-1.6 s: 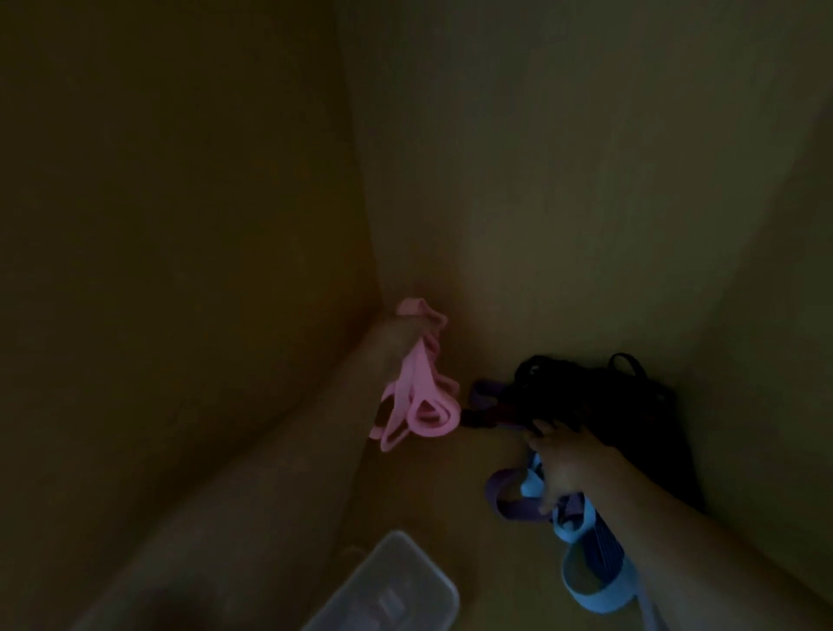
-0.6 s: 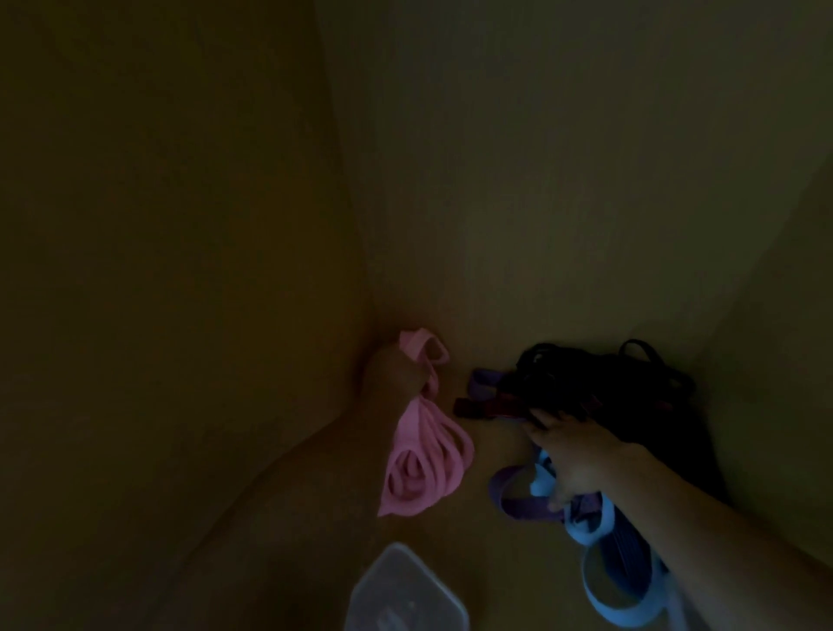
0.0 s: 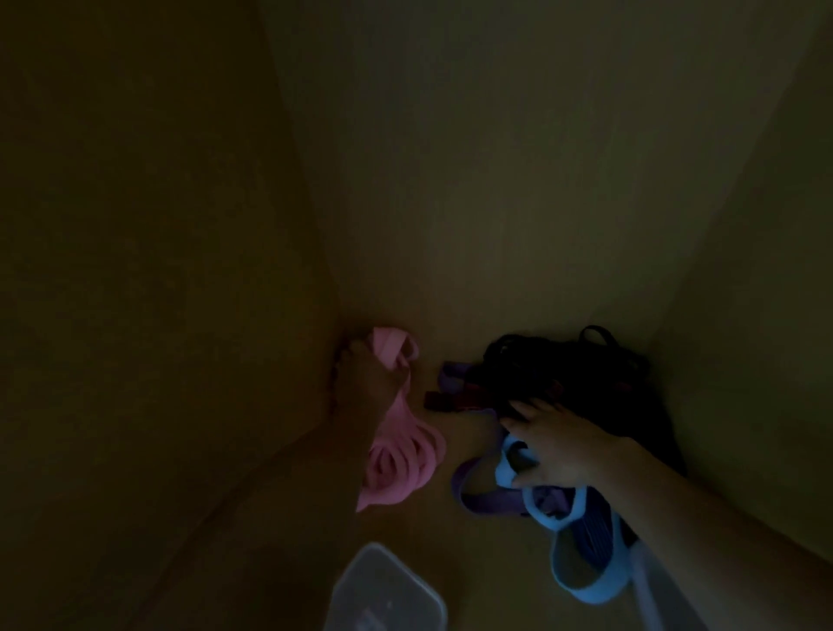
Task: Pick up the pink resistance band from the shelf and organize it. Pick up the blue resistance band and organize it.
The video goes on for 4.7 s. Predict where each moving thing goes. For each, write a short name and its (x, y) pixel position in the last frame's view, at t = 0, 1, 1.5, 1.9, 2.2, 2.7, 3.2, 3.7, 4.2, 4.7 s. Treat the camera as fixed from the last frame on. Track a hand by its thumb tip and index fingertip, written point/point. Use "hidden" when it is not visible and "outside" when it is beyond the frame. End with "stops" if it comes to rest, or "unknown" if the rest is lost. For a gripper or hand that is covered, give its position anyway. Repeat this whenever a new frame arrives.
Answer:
pink resistance band bundle: (400, 423) (398, 503) stops
light blue resistance band: (560, 517) (559, 503) (562, 449) (625, 396) (584, 249) (411, 330) (405, 382) (377, 430) (361, 436) (349, 435)
left hand: (410, 370)/(366, 351) (524, 453)/(506, 419) (546, 330)/(558, 342) (569, 251)/(572, 251) (579, 259)/(569, 229) (430, 346)/(424, 345) (427, 432)/(431, 392) (432, 368)/(435, 346) (391, 390)/(404, 364) (376, 368)/(354, 352)
right hand: (508, 479)/(497, 408) (561, 483)/(552, 456) (571, 350)/(575, 339) (579, 213)/(602, 185) (574, 46)/outside (512, 93)/(537, 76) (506, 232)/(513, 219) (474, 303)/(462, 279) (400, 346)/(383, 325) (369, 354)/(358, 357)

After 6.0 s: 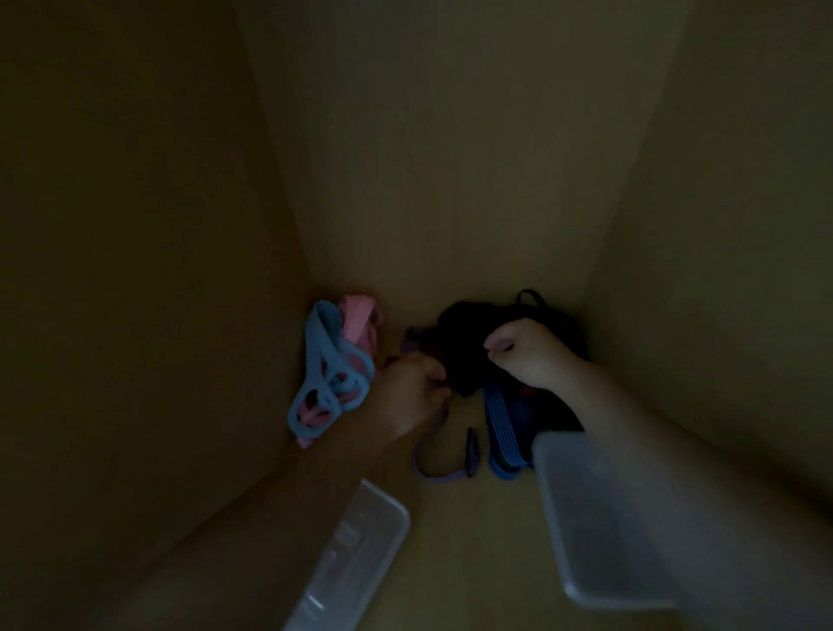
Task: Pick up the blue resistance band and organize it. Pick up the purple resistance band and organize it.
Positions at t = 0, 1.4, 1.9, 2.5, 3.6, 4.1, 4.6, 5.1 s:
purple elastic strap: (429, 436) (375, 331) (334, 267) (379, 223) (316, 167) (357, 358) (385, 426) (357, 428)
red striped elastic strap: (409, 372) (409, 372) (409, 372) (409, 372) (409, 372) (409, 372) (409, 372) (402, 403)
left hand: (442, 384)/(442, 375) (365, 275)/(376, 282) (289, 157)/(305, 163) (321, 163)/(333, 182) (230, 46)/(210, 41) (342, 245)/(326, 235) (379, 318)/(367, 306) (350, 334)/(339, 323)
right hand: (488, 348)/(480, 343) (414, 386)/(412, 354) (380, 354)/(388, 370) (396, 189)/(383, 183) (370, 248)/(371, 262) (416, 418)/(419, 417) (427, 456)/(433, 459) (388, 422)/(390, 390)

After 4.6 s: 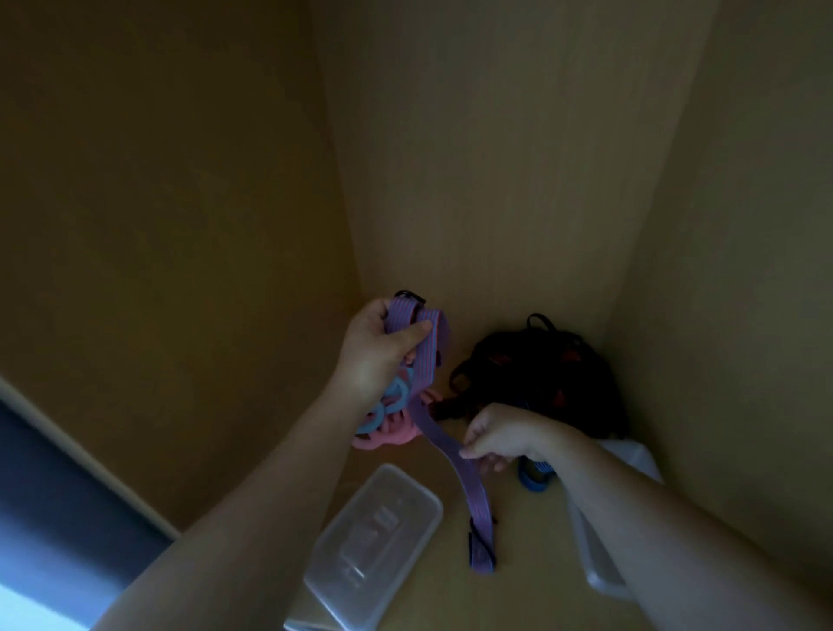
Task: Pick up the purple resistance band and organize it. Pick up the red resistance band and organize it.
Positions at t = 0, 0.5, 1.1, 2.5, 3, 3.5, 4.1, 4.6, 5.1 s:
purple elastic strap: (427, 410) (410, 411) (435, 407) (440, 361) (446, 341) (451, 352) (438, 311) (436, 199) (467, 169)
red striped elastic strap: (449, 409) (435, 400) (478, 398) (487, 273) (454, 241) (447, 257) (422, 203) (430, 130) (431, 206)
left hand: (425, 322)/(415, 313) (399, 336)/(391, 327) (407, 300)/(411, 306) (429, 264)/(432, 233) (467, 235)/(458, 202) (429, 193)/(435, 189) (354, 45)/(357, 42) outside (425, 43)/(416, 78)
right hand: (460, 453)/(465, 455) (424, 425)/(426, 398) (485, 262)/(470, 267) (485, 213)/(479, 188) (457, 203)/(454, 157) (440, 187)/(443, 176) (430, 334)/(428, 320) (450, 219)/(464, 228) (467, 131)/(465, 171)

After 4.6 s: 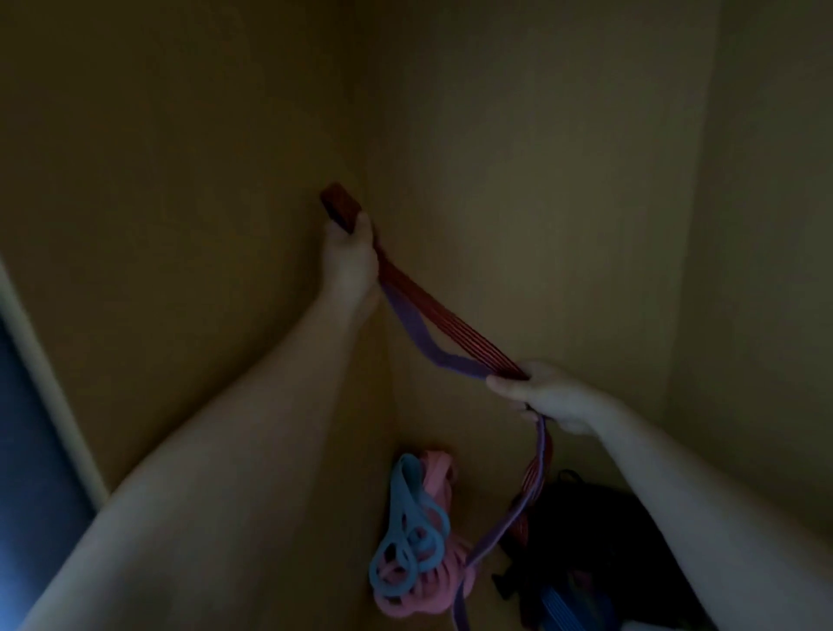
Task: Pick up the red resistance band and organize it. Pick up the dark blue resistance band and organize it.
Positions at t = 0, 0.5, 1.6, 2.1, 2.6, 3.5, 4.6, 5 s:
purple elastic strap: (469, 367) (493, 347) (525, 333) (494, 537) (470, 592) outside (508, 629) (526, 628)
red striped elastic strap: (462, 332) (464, 394) (502, 267) (486, 497) (443, 578) outside (418, 609) (435, 604)
dark blue striped elastic strap: (570, 609) (570, 609) (570, 609) (570, 609) (570, 609) outside (515, 375) (505, 379)
left hand: (363, 225)/(367, 223) (458, 264)/(451, 283) (445, 318)/(429, 313) (433, 356)/(443, 382) (434, 401)/(444, 410) (427, 440)/(439, 466) (476, 424)/(458, 409) (471, 368)/(455, 366)
right hand: (481, 382)/(494, 390) (492, 317)/(492, 347) (506, 346)/(519, 368) (488, 441)/(503, 436) (481, 537)/(477, 520) (539, 607)/(544, 602) (527, 340)/(533, 339) (530, 398)/(530, 400)

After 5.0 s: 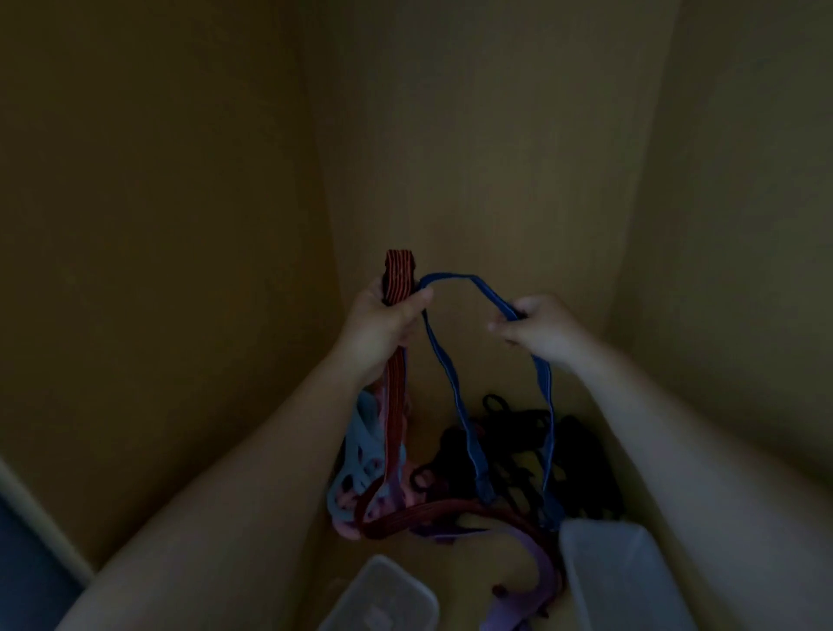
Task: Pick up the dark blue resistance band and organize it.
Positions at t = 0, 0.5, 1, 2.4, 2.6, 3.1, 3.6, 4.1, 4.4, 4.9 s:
purple elastic strap: (482, 531) (470, 534) (483, 538) (471, 539) (470, 538) (472, 536) (473, 535) (493, 537) (482, 533) (531, 451)
red striped elastic strap: (397, 518) (379, 523) (382, 525) (386, 516) (389, 521) (399, 516) (408, 506) (395, 462) (420, 429) (453, 381)
dark blue striped elastic strap: (475, 281) (498, 238) (481, 264) (485, 385) (511, 392) (498, 347) (467, 331) (431, 344) (412, 359) (439, 381)
left hand: (430, 294)/(413, 291) (444, 346)/(422, 330) (432, 337)/(414, 325) (456, 351)/(444, 336) (437, 314)/(424, 327) (419, 324)/(433, 335) (405, 300)/(444, 313) (388, 265)/(413, 287) (351, 237)/(392, 269) (435, 319)/(419, 310)
right hand: (488, 325)/(488, 326) (506, 229)/(507, 241) (477, 332)/(485, 289) (434, 361)/(441, 366) (434, 331)/(472, 352) (485, 304)/(507, 289) (462, 316)/(462, 305) (405, 391)/(413, 366) (405, 423)/(411, 413) (459, 376)/(465, 379)

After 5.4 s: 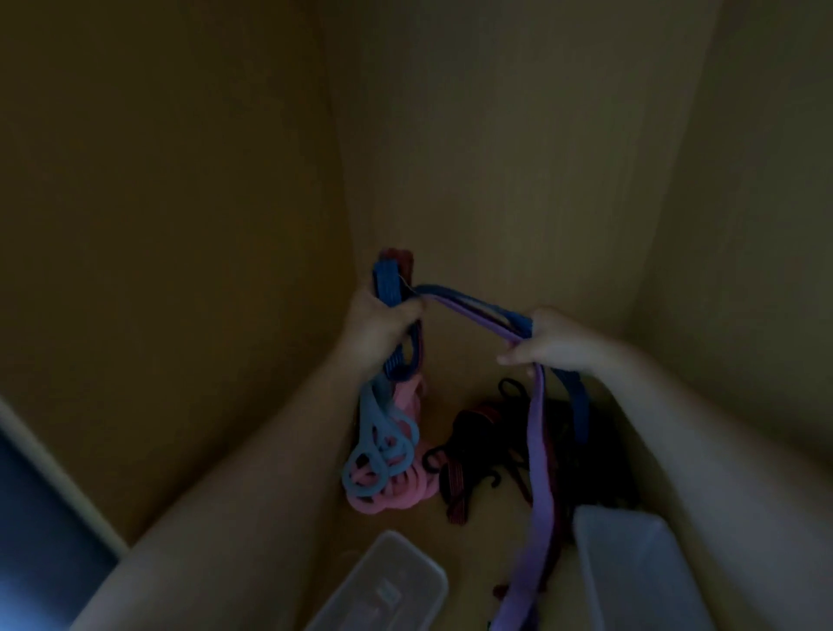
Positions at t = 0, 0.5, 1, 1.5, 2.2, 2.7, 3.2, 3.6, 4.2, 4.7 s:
purple elastic strap: (538, 410) (531, 347) (482, 394) (471, 474) (415, 439) hidden hidden hidden (438, 400) (452, 380)
red striped elastic strap: (475, 316) (482, 327) (450, 308) (451, 400) (415, 410) (409, 411) (432, 399) (463, 396) (455, 397) (471, 369)
dark blue striped elastic strap: (475, 306) (471, 314) (468, 387) (432, 368) (394, 381) (384, 383) (414, 373) (451, 363) (471, 386) (487, 377)
red striped elastic strap: (456, 492) (456, 492) (456, 492) (456, 492) (461, 473) (474, 441) (525, 345) (533, 333) (543, 320) (509, 298)
left hand: (423, 296)/(407, 281) (442, 286)/(425, 300) (489, 342)/(465, 325) (438, 322)/(420, 308) (399, 339)/(380, 325) (389, 342)/(368, 326) (426, 324)/(407, 305) (470, 325)/(453, 304) (493, 245)/(475, 261) (503, 255)/(478, 240)
right hand: (498, 363)/(509, 355) (480, 260)/(499, 265) (472, 266)/(450, 272) (487, 285)/(483, 288) (461, 471)/(474, 472) (484, 458)/(482, 459) (530, 285)/(529, 293) (541, 280)/(536, 271) (534, 269)/(516, 267) (490, 245)/(499, 242)

